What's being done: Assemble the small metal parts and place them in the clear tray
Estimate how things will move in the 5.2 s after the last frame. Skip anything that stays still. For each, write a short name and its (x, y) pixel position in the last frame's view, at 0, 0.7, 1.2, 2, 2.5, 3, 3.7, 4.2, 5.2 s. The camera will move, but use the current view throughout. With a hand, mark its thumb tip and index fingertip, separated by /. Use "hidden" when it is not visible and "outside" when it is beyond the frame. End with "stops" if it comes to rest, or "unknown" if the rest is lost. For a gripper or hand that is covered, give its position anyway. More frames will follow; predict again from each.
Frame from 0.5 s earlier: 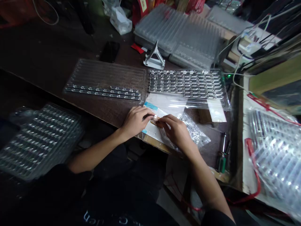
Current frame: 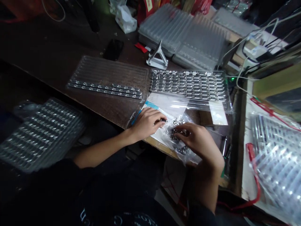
small shiny metal tube: (164, 120) (162, 122) (155, 118) (139, 88) hidden hidden hidden hidden hidden
small shiny metal tube: hidden hidden hidden hidden hidden (189, 93) (157, 118) (157, 121) (177, 112)
left hand: (164, 122)/(164, 121) (163, 123)/(163, 123) (156, 119)/(159, 112) (139, 87)/(141, 88) (149, 88)/(151, 88) (190, 96)/(189, 95) (158, 117)/(158, 117) (158, 123)/(157, 122) (179, 114)/(179, 109)
right hand: (174, 132)/(173, 129) (181, 126)/(176, 126) (162, 122)/(157, 121) (177, 121)/(171, 117) (178, 133)/(175, 133) (179, 128)/(173, 128) (178, 122)/(170, 122) (169, 122)/(164, 121) (196, 116)/(191, 114)

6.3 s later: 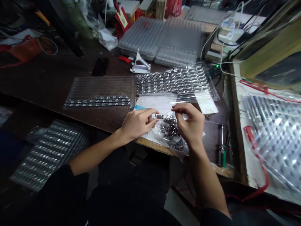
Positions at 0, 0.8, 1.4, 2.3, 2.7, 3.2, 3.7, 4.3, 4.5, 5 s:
green-handled screwdriver: (222, 147) (222, 147) (222, 147) (222, 147) (220, 148) (207, 140) (174, 142) (171, 152) (167, 146) (172, 138)
small shiny metal tube: (158, 116) (145, 121) (144, 121) (134, 126) (143, 115) (150, 116) (150, 121) (151, 127) (151, 121) (152, 117)
left hand: (157, 119)/(158, 115) (145, 123)/(147, 118) (145, 123)/(145, 119) (144, 129)/(139, 125) (145, 115)/(146, 116) (148, 116)/(153, 116) (149, 121)/(156, 121) (152, 126)/(157, 127) (150, 122)/(156, 123) (152, 118)/(157, 118)
right hand: (178, 111)/(172, 111) (167, 114)/(160, 114) (164, 117)/(158, 117) (219, 139)/(213, 134) (214, 158)/(223, 153) (212, 159)/(212, 148) (188, 158)/(184, 145) (180, 154)/(172, 153) (171, 148)/(167, 161) (173, 144)/(178, 140)

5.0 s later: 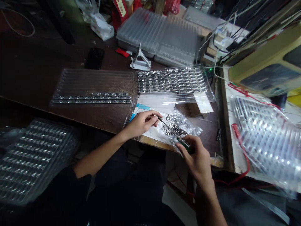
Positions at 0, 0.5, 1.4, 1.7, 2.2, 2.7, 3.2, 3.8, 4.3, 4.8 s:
green-handled screwdriver: (177, 136) (208, 139) (210, 137) stops
small shiny metal tube: (157, 117) (157, 115) (159, 127) (148, 113) (147, 116) (150, 119) (151, 120) (145, 112) (147, 113) (157, 119)
left hand: (158, 117)/(162, 117) (158, 114)/(159, 115) (160, 129)/(164, 125) (151, 115)/(152, 112) (148, 116)/(149, 114) (152, 119)/(152, 117) (153, 121)/(153, 119) (146, 110)/(148, 110) (147, 113)/(147, 111) (159, 120)/(156, 120)
right hand: (179, 142)/(182, 138) (210, 148)/(212, 142) (160, 127)/(160, 127) (165, 120)/(165, 120) (156, 120)/(150, 121) (161, 117)/(157, 114) (160, 118)/(158, 117) (155, 119)/(150, 121) (153, 123)/(149, 122) (172, 130)/(169, 129)

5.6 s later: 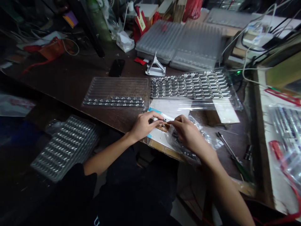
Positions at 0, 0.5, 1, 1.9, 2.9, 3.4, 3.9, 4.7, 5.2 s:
small shiny metal tube: (162, 120) (142, 97) (139, 98) hidden hidden hidden hidden hidden hidden
small shiny metal tube: hidden hidden hidden (197, 97) (161, 125) (155, 122) (165, 123) (166, 125) (147, 115)
left hand: (164, 121)/(162, 120) (142, 95)/(144, 95) (141, 97)/(141, 98) (196, 100)/(198, 99) (161, 126)/(162, 125) (154, 124)/(156, 121) (166, 125)/(165, 123) (167, 126)/(166, 126) (148, 114)/(150, 111)
right hand: (175, 126)/(167, 124) (167, 128)/(161, 127) (177, 127)/(172, 127) (183, 127)/(179, 128) (171, 126)/(166, 125) (163, 127)/(159, 126) (181, 128)/(178, 127) (180, 122)/(175, 122) (163, 127)/(160, 126)

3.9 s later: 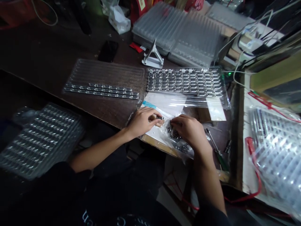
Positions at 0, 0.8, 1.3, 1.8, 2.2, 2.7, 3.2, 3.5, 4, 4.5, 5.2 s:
small shiny metal tube: (160, 118) (161, 120) (142, 108) (133, 89) (130, 88) hidden hidden hidden hidden hidden hidden
small shiny metal tube: hidden hidden hidden hidden hidden hidden hidden (190, 94) (155, 119) (155, 120) (152, 116)
left hand: (161, 120)/(160, 118) (161, 121)/(160, 121) (143, 107)/(145, 104) (133, 87)/(136, 87) (133, 88)/(132, 88) (179, 90)/(180, 90) (202, 94)/(199, 93) (190, 96)/(191, 95) (156, 118)/(155, 116) (157, 122)/(159, 120) (155, 118)/(155, 116)
right hand: (174, 123)/(171, 123) (174, 118)/(169, 117) (157, 122)/(154, 121) (170, 121)/(164, 117) (181, 135)/(179, 133) (178, 132)/(176, 135) (179, 132)/(175, 133) (178, 128)/(172, 128) (174, 122)/(166, 121) (165, 121)/(160, 120) (165, 124)/(162, 122)

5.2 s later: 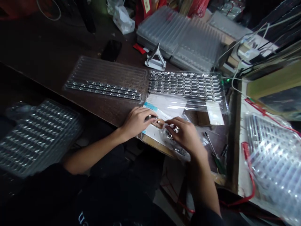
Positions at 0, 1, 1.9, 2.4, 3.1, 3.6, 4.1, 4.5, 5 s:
small shiny metal tube: (154, 117) (163, 122) (142, 89) (138, 91) hidden hidden hidden hidden hidden
small shiny metal tube: hidden hidden hidden hidden (211, 94) (205, 105) (158, 120) (157, 121) (151, 117)
left hand: (157, 119)/(157, 117) (165, 123)/(163, 123) (142, 88)/(144, 88) (140, 89)/(139, 89) (210, 97)/(210, 96) (207, 106)/(208, 105) (157, 118)/(157, 118) (157, 121)/(158, 122) (150, 120)/(151, 117)
right hand: (167, 126)/(163, 124) (177, 122)/(174, 123) (163, 123)/(156, 119) (179, 124)/(171, 121) (177, 137)/(174, 136) (176, 133)/(174, 136) (171, 128)/(170, 130) (168, 122)/(165, 123) (160, 124)/(154, 122)

